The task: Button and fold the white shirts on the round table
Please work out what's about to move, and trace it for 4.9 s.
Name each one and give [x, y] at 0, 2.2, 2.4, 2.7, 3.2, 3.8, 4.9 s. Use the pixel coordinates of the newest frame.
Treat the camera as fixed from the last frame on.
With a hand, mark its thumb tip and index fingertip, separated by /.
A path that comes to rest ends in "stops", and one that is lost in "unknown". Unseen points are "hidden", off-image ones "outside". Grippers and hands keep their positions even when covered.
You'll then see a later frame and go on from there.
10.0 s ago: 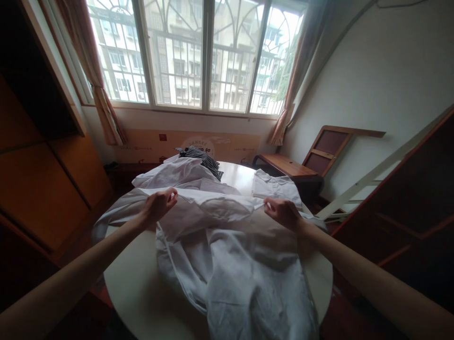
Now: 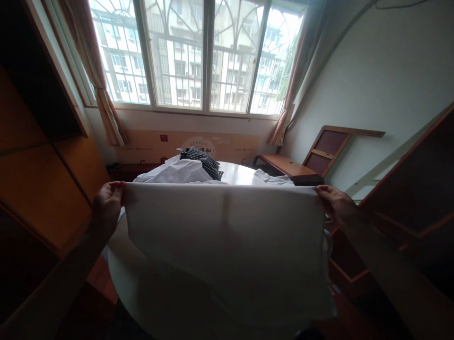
white long-sleeved collared shirt: [226, 246] [221, 255] [221, 248] [221, 246] [219, 237] [217, 247] [217, 227]
left hand: [124, 184]/[124, 184] [153, 201]/[149, 200] [164, 195]/[161, 193] [160, 192]/[159, 193] [148, 161]/[144, 162] [167, 175]/[171, 169] [198, 171]/[196, 174]

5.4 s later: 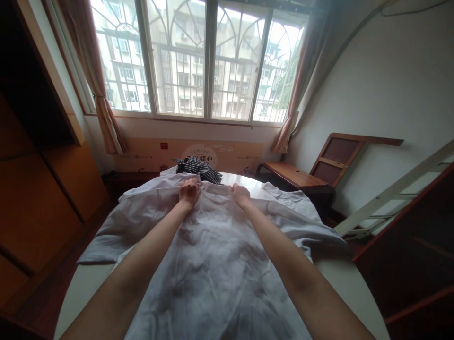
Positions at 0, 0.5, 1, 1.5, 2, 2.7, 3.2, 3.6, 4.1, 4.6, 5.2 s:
white long-sleeved collared shirt: [216, 257] [217, 255] [217, 270] [221, 289] [221, 289] [221, 289] [221, 289] [221, 289] [220, 290] [218, 294] [218, 294]
left hand: [198, 184]/[197, 185] [211, 202]/[211, 204] [211, 206]/[214, 203] [226, 231]/[224, 219] [225, 231]/[224, 221] [225, 231]/[225, 223] [225, 230]/[225, 224] [223, 222]/[224, 212] [159, 203]/[161, 208] [187, 200]/[184, 191] [243, 246]/[242, 231]
right hand: [234, 190]/[232, 192] [233, 193]/[235, 195] [227, 209]/[226, 210] [227, 218]/[227, 210] [254, 212]/[255, 207] [259, 216]/[259, 209] [258, 216]/[256, 208] [244, 223]/[242, 216] stops

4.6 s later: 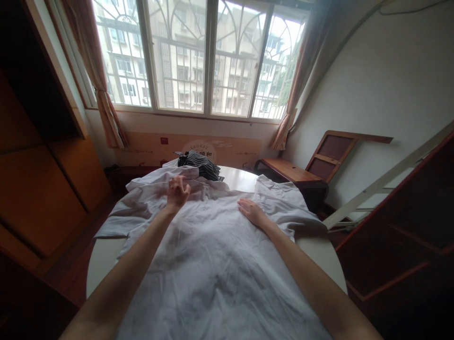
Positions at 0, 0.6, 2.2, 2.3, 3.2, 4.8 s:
left hand: [188, 186]/[186, 179] [235, 223]/[235, 213] outside unknown
right hand: [239, 207]/[236, 203] [239, 208]/[236, 203] [230, 205]/[233, 202] [232, 207]/[234, 202] [238, 208]/[236, 203] [238, 208]/[236, 203]

